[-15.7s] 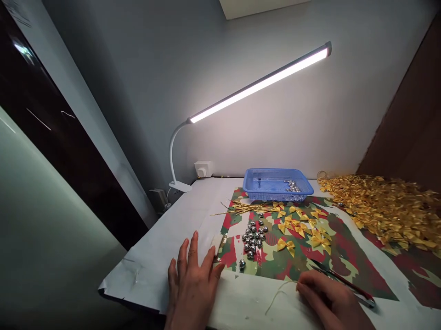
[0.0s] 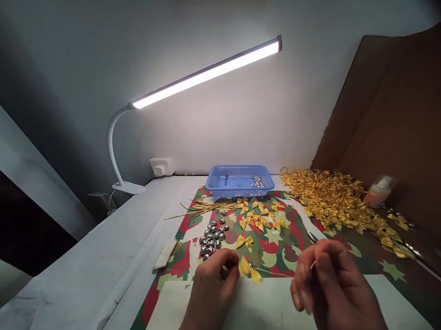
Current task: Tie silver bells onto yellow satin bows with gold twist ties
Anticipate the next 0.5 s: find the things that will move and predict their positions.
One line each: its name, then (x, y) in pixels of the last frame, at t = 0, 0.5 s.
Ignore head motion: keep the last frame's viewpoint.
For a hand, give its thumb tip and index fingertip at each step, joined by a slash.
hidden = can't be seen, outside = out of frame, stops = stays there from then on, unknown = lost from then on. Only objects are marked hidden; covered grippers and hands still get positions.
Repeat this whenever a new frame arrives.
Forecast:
gold twist tie: (276, 273) (266, 264)
yellow satin bow: (249, 270) (251, 260)
left hand: (239, 265)/(242, 271) (238, 258)/(245, 249)
right hand: (322, 249)/(315, 266) (285, 236)/(283, 248)

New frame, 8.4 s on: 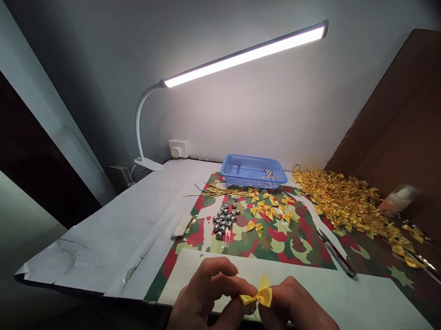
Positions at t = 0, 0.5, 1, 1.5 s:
yellow satin bow: hidden hidden (265, 313) (263, 303)

